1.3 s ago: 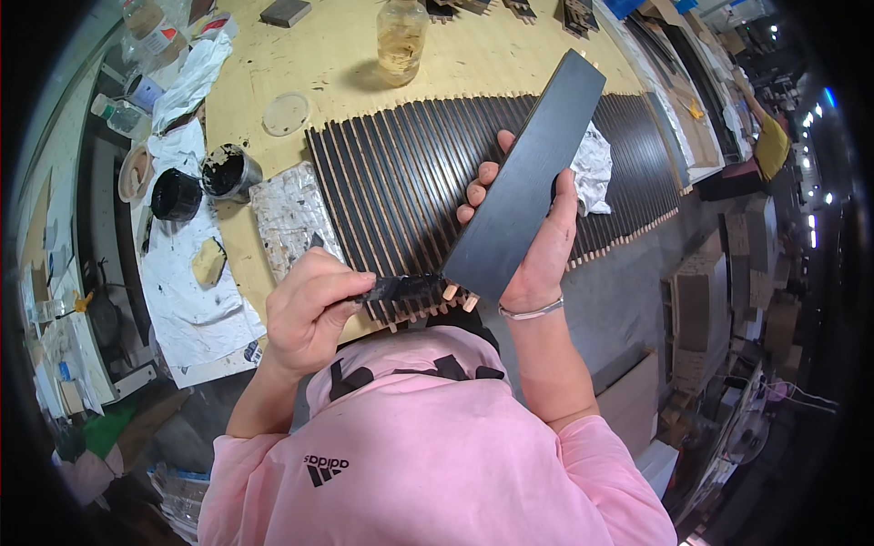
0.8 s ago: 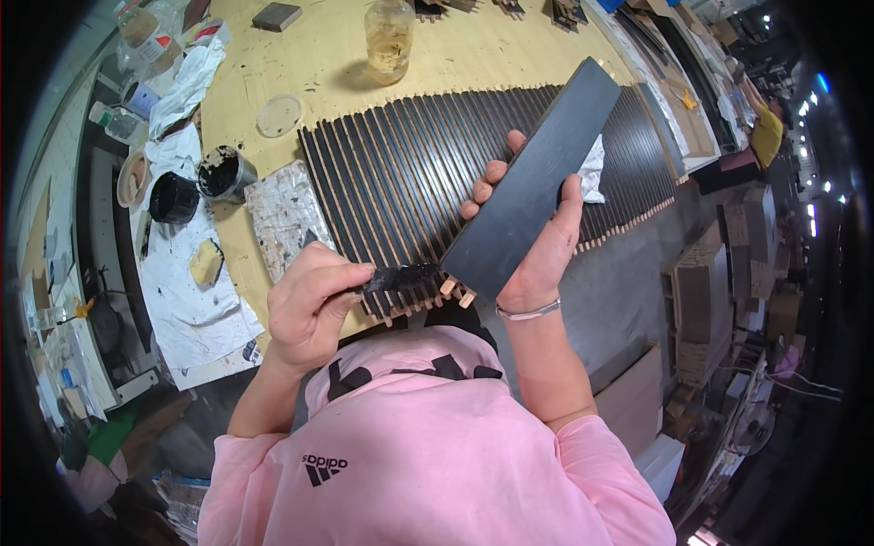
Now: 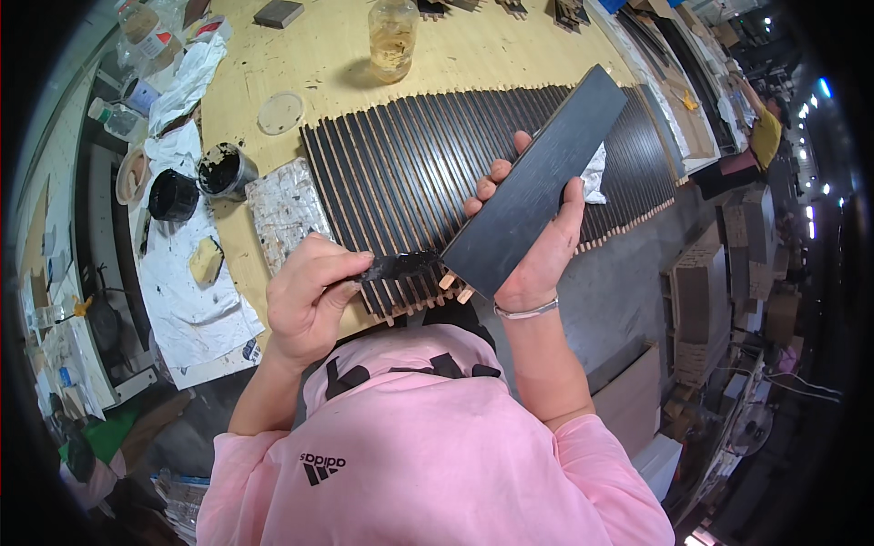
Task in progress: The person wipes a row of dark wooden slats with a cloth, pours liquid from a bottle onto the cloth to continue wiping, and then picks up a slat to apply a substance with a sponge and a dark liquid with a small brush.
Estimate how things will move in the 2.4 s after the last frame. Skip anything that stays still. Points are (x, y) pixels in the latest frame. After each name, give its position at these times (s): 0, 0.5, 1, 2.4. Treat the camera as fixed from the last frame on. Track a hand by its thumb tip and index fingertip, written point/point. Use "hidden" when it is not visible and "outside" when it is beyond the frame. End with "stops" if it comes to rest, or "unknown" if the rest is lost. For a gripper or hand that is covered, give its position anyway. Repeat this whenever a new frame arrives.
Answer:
stack of dark wooden slats: (534, 184) (529, 179) (492, 179) (533, 184)
small black brush: (392, 268) (388, 265) (325, 234) (386, 252)
left hand: (365, 284)/(365, 263) (361, 280)/(361, 258) (293, 252)/(302, 225) (348, 266)/(356, 253)
right hand: (570, 180)/(521, 139) (571, 175)/(516, 137) (527, 196)/(449, 196) (573, 183)/(513, 151)

